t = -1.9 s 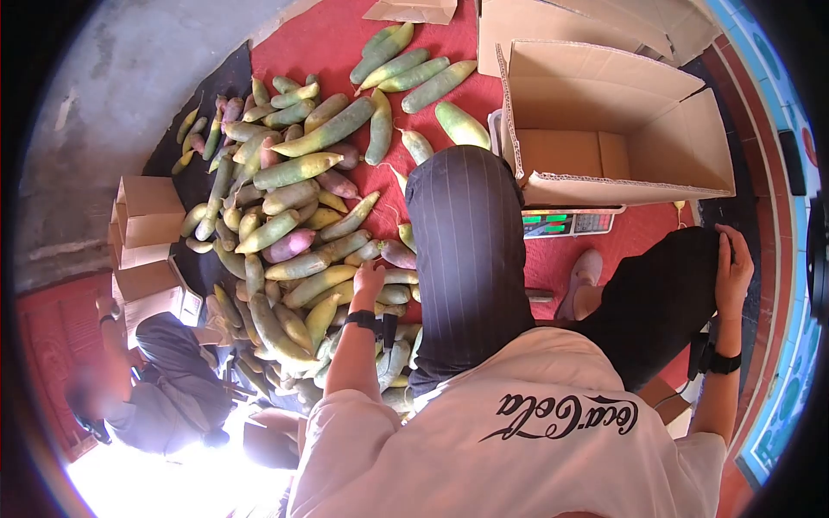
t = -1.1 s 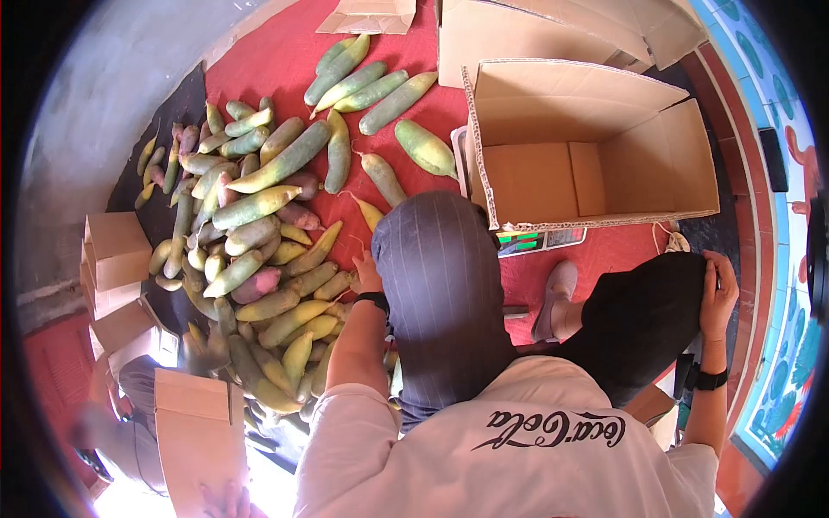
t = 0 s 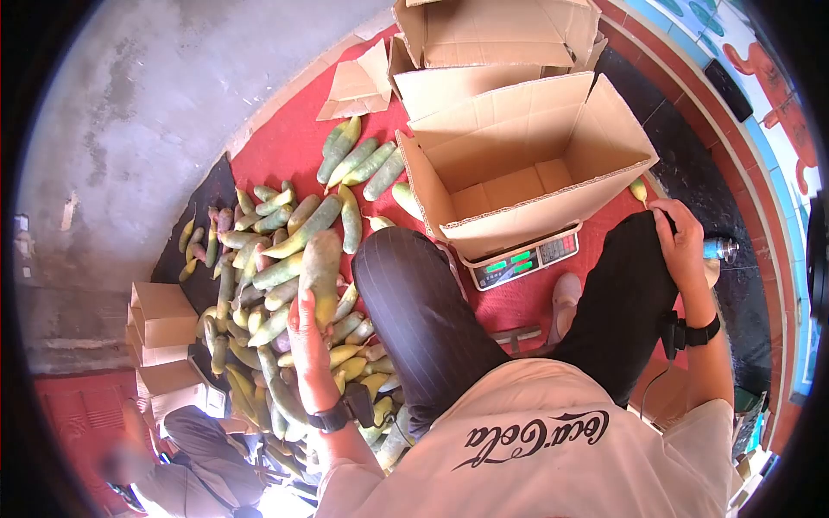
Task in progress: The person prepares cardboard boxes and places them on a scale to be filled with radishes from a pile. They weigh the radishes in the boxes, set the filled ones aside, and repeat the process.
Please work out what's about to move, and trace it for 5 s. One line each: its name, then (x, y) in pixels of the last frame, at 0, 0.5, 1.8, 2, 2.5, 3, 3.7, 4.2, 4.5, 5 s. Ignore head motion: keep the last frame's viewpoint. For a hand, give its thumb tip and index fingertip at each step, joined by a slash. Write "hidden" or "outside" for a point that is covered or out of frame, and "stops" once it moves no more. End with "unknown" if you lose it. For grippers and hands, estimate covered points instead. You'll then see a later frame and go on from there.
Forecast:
short thick green radish: (320, 275) (541, 305) (513, 208) stops
long curved green radish with yellow tip: (281, 392) (281, 392) (281, 392) (281, 392) (281, 392) (281, 392) (283, 408) (292, 411) (291, 408) (299, 421)
left hand: (302, 291)/(315, 291) (525, 321)/(520, 292) (458, 249)/(457, 240) (457, 250)/(455, 244) (458, 247)/(450, 214) (447, 249)/(436, 215) (316, 407)/(295, 422) (329, 413)/(337, 412) (315, 409)/(333, 406) (318, 439)/(330, 449)
right hand: (660, 213)/(657, 204) (564, 353)/(551, 286) (587, 189)/(582, 182) (582, 188)/(584, 183) (644, 209)/(637, 183) (648, 217)/(644, 199) (647, 213)/(644, 200) (638, 212)/(636, 201) stops

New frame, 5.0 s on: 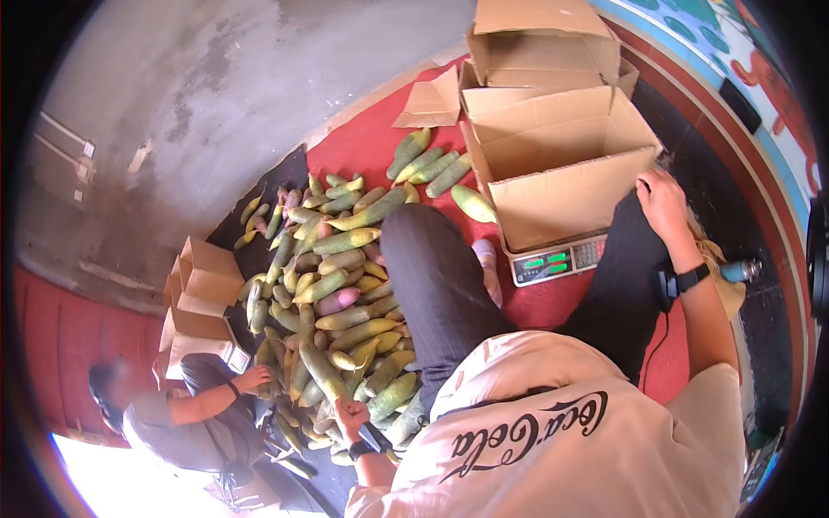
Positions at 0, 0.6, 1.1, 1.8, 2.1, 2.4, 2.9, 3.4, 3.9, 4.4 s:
long curved green radish with yellow tip: (323, 370) (319, 352) (290, 317) (324, 289) (315, 275) (290, 270) (314, 222) (502, 97) (549, 64) (574, 134)
left hand: (335, 395)/(343, 408) (331, 392)/(339, 402) (306, 377)/(320, 378) (326, 354)/(338, 357) (315, 352)/(332, 350) (293, 360)/(314, 349) (306, 335)/(330, 322) (424, 245)/(441, 239) (485, 150)/(479, 144) (496, 199)/(497, 179)
right hand: (643, 184)/(645, 181) (646, 186)/(646, 183) (653, 190)/(654, 186) (658, 196)/(659, 194) (656, 196)/(657, 192) (655, 193)/(654, 188) (612, 158)/(609, 146) (584, 107)/(562, 84) (621, 64)/(619, 69) (595, 119)/(606, 113)

